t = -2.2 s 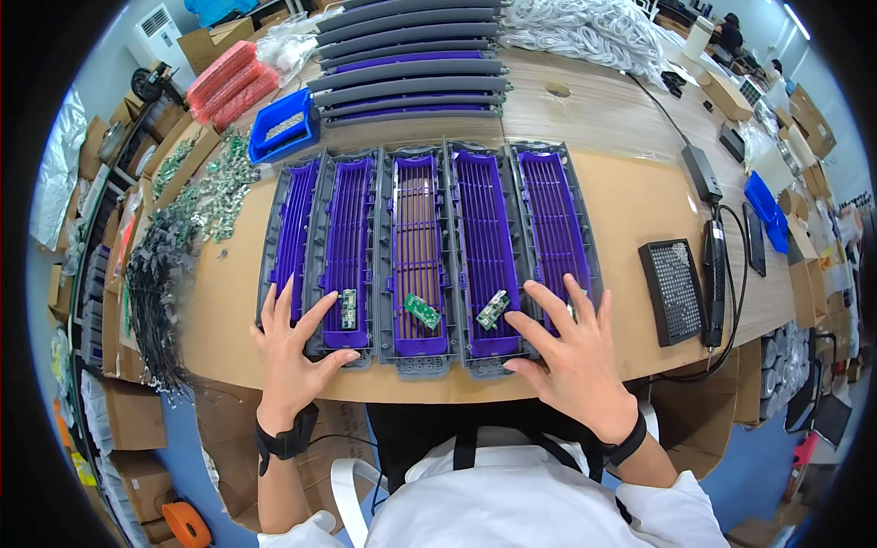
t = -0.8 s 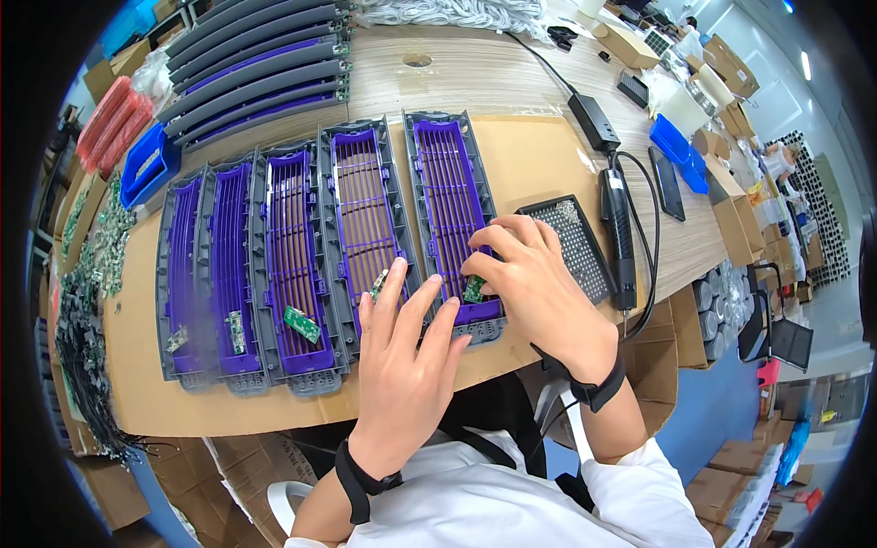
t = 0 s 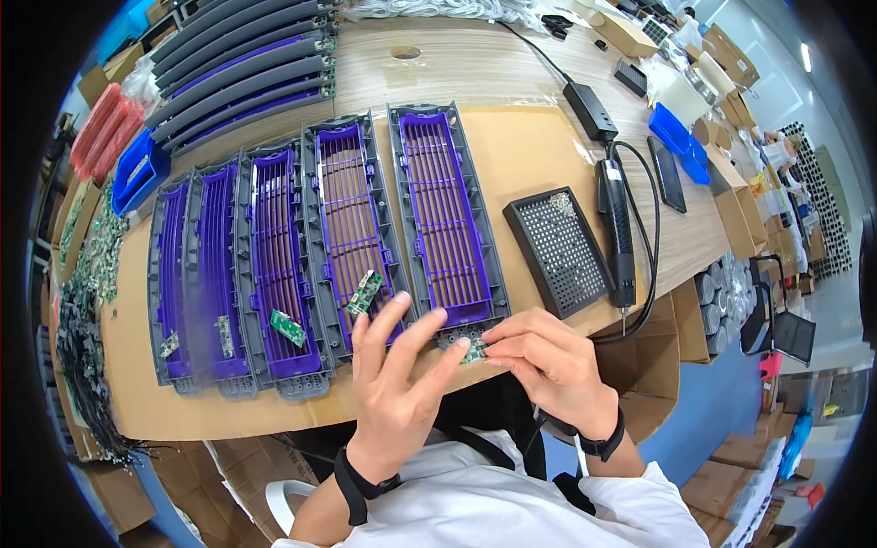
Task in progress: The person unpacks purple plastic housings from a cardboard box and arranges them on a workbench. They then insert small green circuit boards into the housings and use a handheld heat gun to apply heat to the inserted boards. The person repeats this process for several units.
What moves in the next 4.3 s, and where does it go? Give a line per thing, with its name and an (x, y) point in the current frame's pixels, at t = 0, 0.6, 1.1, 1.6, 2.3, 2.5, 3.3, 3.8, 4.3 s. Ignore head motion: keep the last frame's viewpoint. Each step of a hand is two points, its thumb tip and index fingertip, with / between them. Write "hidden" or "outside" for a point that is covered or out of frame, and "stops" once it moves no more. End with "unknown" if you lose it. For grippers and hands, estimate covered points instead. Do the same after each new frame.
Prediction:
small green circuit board: (473, 351) (467, 337) (464, 337) (457, 339) stops
left hand: (451, 366)/(458, 341) (447, 356)/(451, 343) (447, 359)/(453, 346) (446, 391)/(447, 371) (315, 476)/(304, 472) (330, 486)/(322, 483) (309, 535)/(298, 506) (380, 544)/(379, 535) outside
right hand: (501, 361)/(497, 349) (491, 348)/(487, 342) (487, 348)/(482, 342) (492, 359)/(482, 339) (559, 366)/(552, 356) (561, 366)/(554, 356) (563, 350)/(556, 338) (563, 341)/(551, 331) (545, 349)/(541, 343)

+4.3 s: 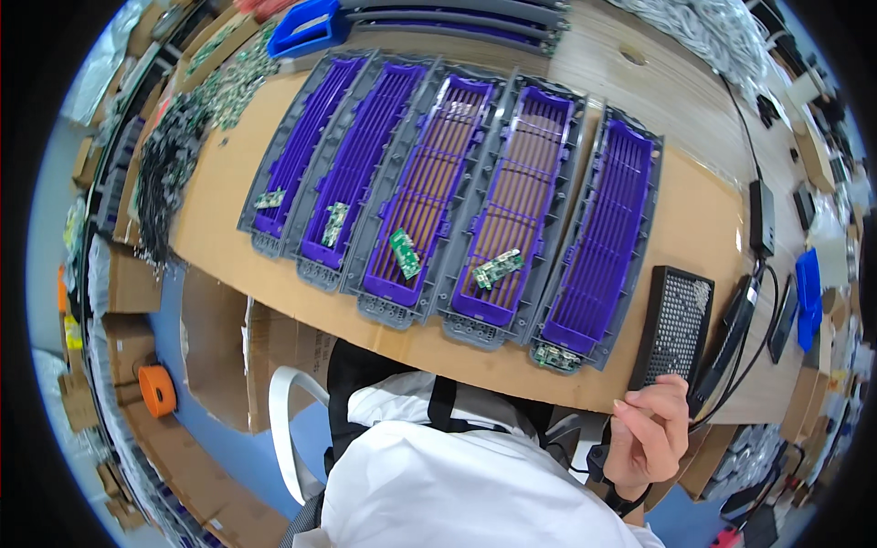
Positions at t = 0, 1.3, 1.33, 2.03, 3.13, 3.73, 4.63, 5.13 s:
small green circuit board: (497, 269) (493, 281) (491, 279) (462, 340) (488, 312) (484, 313) stops
small green circuit board: (404, 253) (404, 253) (404, 253) (404, 253) (404, 253) (404, 253) (387, 350) (388, 345)
left hand: (346, 475)/(349, 472) (416, 318)/(427, 291) (410, 315)/(421, 286) (428, 334)/(436, 309) (468, 321)/(475, 308) (375, 277)/(377, 251) (386, 351)/(387, 324) (391, 363)/(391, 331)
right hand: (610, 413)/(614, 408) (538, 276)/(525, 266) (537, 276)/(523, 267) (506, 352)/(504, 338) (510, 322)/(511, 306) (452, 301)/(455, 285) (397, 362)/(404, 335) (417, 366)/(407, 340)

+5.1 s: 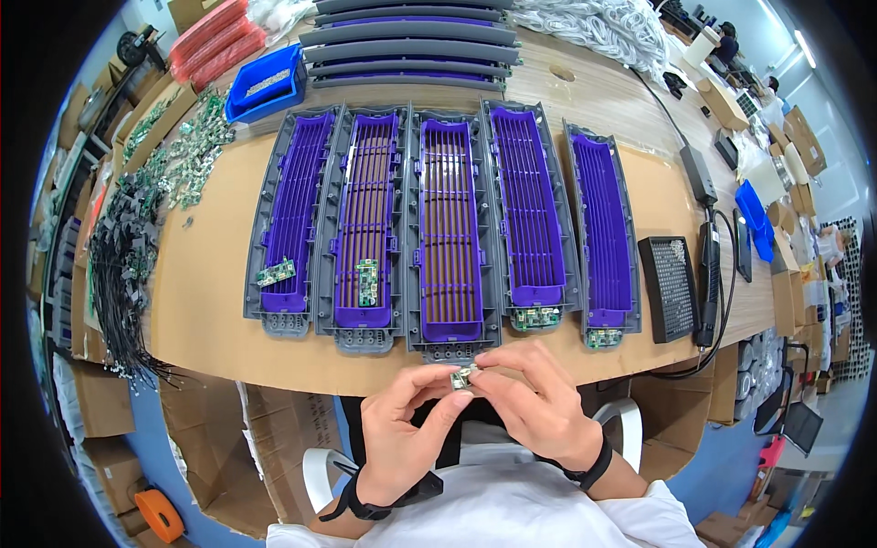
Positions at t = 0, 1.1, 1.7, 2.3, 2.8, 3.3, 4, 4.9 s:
small green circuit board: (465, 378) (451, 355) (456, 336) stops
small green circuit board: (367, 282) (367, 282) (367, 282) (367, 282) (359, 273) (351, 334) (368, 334) (356, 329)
left hand: (465, 397)/(453, 368) (436, 375)/(437, 356) (439, 354)/(440, 336) (349, 311)/(340, 272) (370, 285)/(354, 263) (362, 350)/(329, 342) (350, 351)/(349, 335) (281, 284)/(279, 259)
right hand: (488, 392)/(481, 367) (486, 376)/(473, 356) (485, 358)/(474, 336) (481, 358)/(464, 332) (447, 363)/(425, 344) (388, 359)/(380, 346) (404, 356)/(391, 336) (406, 369)/(376, 349)

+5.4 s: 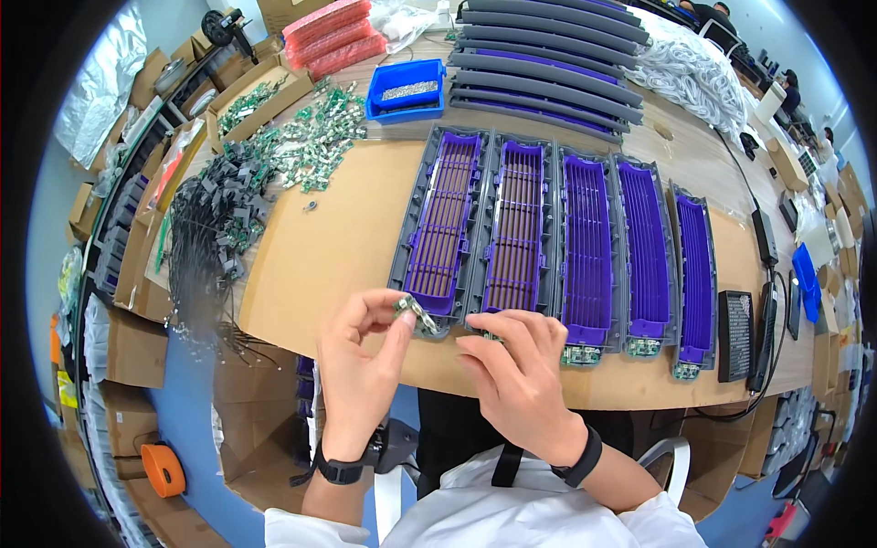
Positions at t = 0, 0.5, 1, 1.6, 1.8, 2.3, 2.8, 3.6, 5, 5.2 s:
black corded electric screwdriver: (763, 336) (763, 336) (763, 336) (763, 336) (763, 336) (757, 333) (795, 354) (817, 382) (811, 388) (811, 397)
left hand: (406, 316)/(403, 297) (411, 350)/(385, 314) (409, 340)/(413, 318) (389, 336)/(396, 316) (397, 339)/(401, 317) (599, 414)/(620, 396) (657, 388)/(675, 376) (656, 374)/(670, 371) stops
right hand: (475, 361)/(469, 346) (453, 362)/(447, 341) (455, 350)/(450, 326) (480, 376)/(465, 333) (637, 373)/(645, 341) (760, 352)/(763, 345) (795, 359)/(794, 344) (824, 413)/(831, 346) (822, 416)/(828, 346) (810, 409)/(828, 355)

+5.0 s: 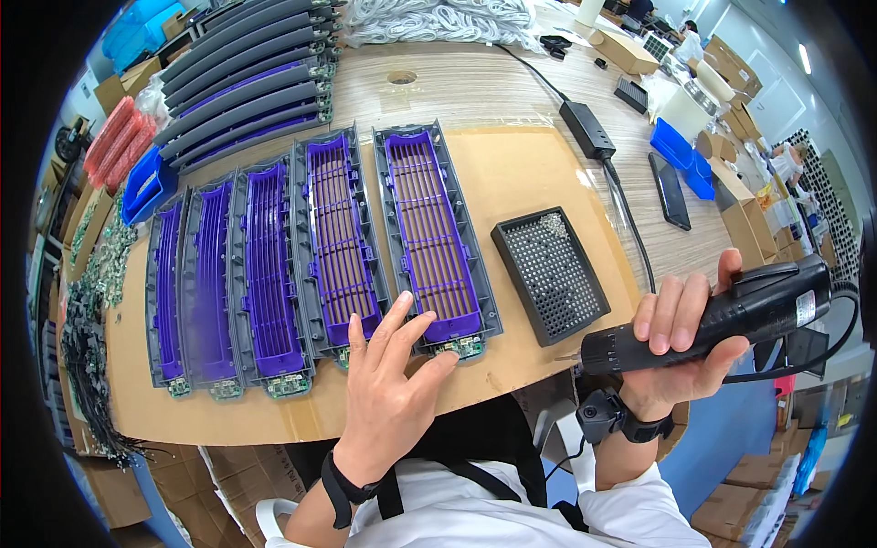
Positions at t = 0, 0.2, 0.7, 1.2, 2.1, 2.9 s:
black corded electric screwdriver: (710, 318) (710, 339) (703, 296) (681, 259) (669, 245) (660, 332)
right hand: (752, 363)/(723, 234) (710, 372)/(728, 249) (657, 277)/(693, 215) (613, 238)/(652, 192) (580, 253)/(607, 192) (584, 338)/(644, 243)

